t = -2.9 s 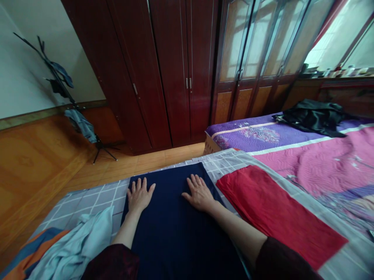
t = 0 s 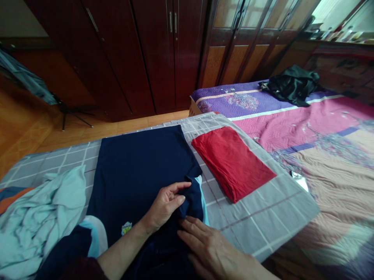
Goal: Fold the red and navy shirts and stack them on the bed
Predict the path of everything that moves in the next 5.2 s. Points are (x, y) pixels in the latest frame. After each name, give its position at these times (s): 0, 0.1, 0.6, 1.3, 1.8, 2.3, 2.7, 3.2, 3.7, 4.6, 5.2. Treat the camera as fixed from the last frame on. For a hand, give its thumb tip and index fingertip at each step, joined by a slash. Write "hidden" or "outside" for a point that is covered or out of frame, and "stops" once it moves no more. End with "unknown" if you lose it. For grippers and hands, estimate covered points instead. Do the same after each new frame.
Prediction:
navy polo shirt: (149, 198) (149, 198) (148, 199) (148, 199) (147, 201) (145, 198) (146, 199) (155, 200) (157, 195) stops
left hand: (188, 197)/(191, 185) (188, 196)/(191, 184) (190, 200)/(194, 190) (169, 195)/(181, 183) (186, 205)/(188, 181) (173, 190)/(173, 190) (180, 196)/(180, 177) (69, 237)/(69, 222) (42, 260)/(40, 265) (97, 241)/(100, 226) (89, 273)/(98, 265)
right hand: (192, 262)/(175, 242) (182, 273)/(165, 248) (181, 263)/(181, 219) (213, 208)/(207, 194) (197, 220)/(190, 194) (194, 194)/(190, 176) (185, 218)/(180, 190) (167, 221)/(157, 197) outside/(96, 259) (122, 223)/(112, 210) (126, 247)/(108, 236)

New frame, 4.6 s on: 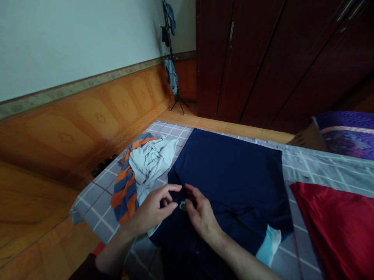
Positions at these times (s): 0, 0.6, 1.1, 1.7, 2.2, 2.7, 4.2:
navy polo shirt: (222, 206) (222, 207) (222, 208) (224, 206) (222, 205) (222, 204) (210, 219)
left hand: (172, 200)/(177, 191) (158, 212)/(163, 213) (172, 178)/(178, 174) (172, 175)/(177, 170) (177, 176)/(182, 174) (184, 198)/(194, 179) (157, 273)/outside
right hand: (186, 202)/(183, 186) (180, 221)/(174, 201) (194, 204)/(181, 198) (194, 202)/(193, 200) (186, 217)/(183, 216) (186, 224)/(182, 223) outside

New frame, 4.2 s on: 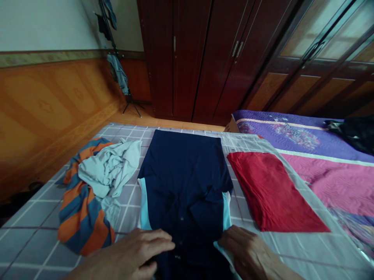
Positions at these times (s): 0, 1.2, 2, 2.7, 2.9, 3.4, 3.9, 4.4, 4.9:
navy polo shirt: (185, 194) (187, 192) (184, 200) (184, 207) (183, 208) (182, 210) (183, 206) stops
left hand: (148, 262)/(175, 250) (160, 182)/(164, 168) outside/(171, 260) outside outside outside outside/(178, 261) (167, 263)/(177, 245) outside
right hand: (241, 253)/(222, 253) (218, 202)/(215, 185) outside/(205, 271) outside outside outside outside outside outside

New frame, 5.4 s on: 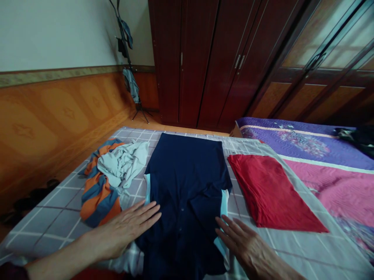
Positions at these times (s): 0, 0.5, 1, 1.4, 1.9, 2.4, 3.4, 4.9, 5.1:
navy polo shirt: (186, 193) (186, 190) (190, 173) (190, 156) (190, 159) (190, 173) (190, 170) (188, 173) (187, 173)
left hand: (122, 231)/(161, 217) (136, 219)/(165, 216) (167, 180)/(175, 186) (168, 143)/(165, 144) (162, 163)/(162, 163) (166, 156)/(164, 156) (169, 154)/(168, 156) (167, 156)/(172, 155) (164, 155)/(170, 153)
right hand: (242, 244)/(215, 232) (219, 231)/(207, 225) (210, 186)/(210, 193) (215, 152)/(213, 154) (227, 178)/(220, 172) (221, 163)/(223, 166) (214, 160)/(213, 160) (199, 149)/(201, 153) (201, 147)/(200, 149)

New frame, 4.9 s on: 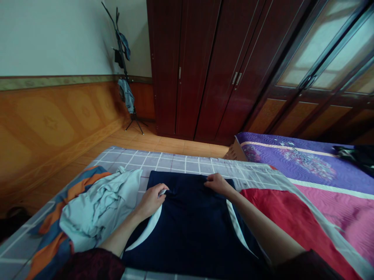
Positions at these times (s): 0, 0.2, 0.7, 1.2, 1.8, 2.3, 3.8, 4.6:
navy polo shirt: (192, 222) (190, 220) (191, 220) (189, 220) (190, 219) (195, 221) (196, 237) (193, 239)
left hand: (164, 194)/(169, 193) (160, 193)/(168, 189) (179, 212)/(183, 192) (175, 210)/(182, 192) (180, 217)/(186, 197) (158, 273)/(169, 270) outside/(174, 249) (159, 211)/(162, 192)
right hand: (205, 182)/(207, 187) (207, 180)/(205, 180) (202, 205)/(207, 187) (202, 217)/(207, 195) (196, 223)/(201, 198) outside/(216, 270) outside/(240, 250) outside

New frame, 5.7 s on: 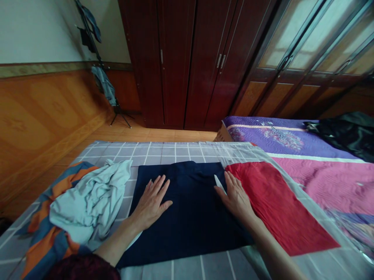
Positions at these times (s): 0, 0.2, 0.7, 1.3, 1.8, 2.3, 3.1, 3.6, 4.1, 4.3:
navy polo shirt: (186, 210) (185, 208) (185, 208) (186, 211) (184, 208) (153, 202) (155, 206) (156, 209) (153, 206) (151, 205)
left hand: (171, 200)/(170, 181) (171, 200)/(173, 181) (193, 207)/(192, 183) (207, 191)/(199, 170) (176, 186)/(178, 175) (135, 185)/(144, 186) (142, 178)/(141, 171) (136, 182)/(136, 167) (126, 243)/(127, 217) (116, 245)/(124, 231)
right hand: (217, 185)/(224, 173) (234, 210)/(238, 196) (232, 206)/(236, 212) (229, 208)/(230, 209) (228, 197)/(220, 188) (130, 232)/(128, 214) (141, 264)/(128, 250) outside/(124, 274) (149, 267)/(138, 251) (167, 244)/(155, 242)

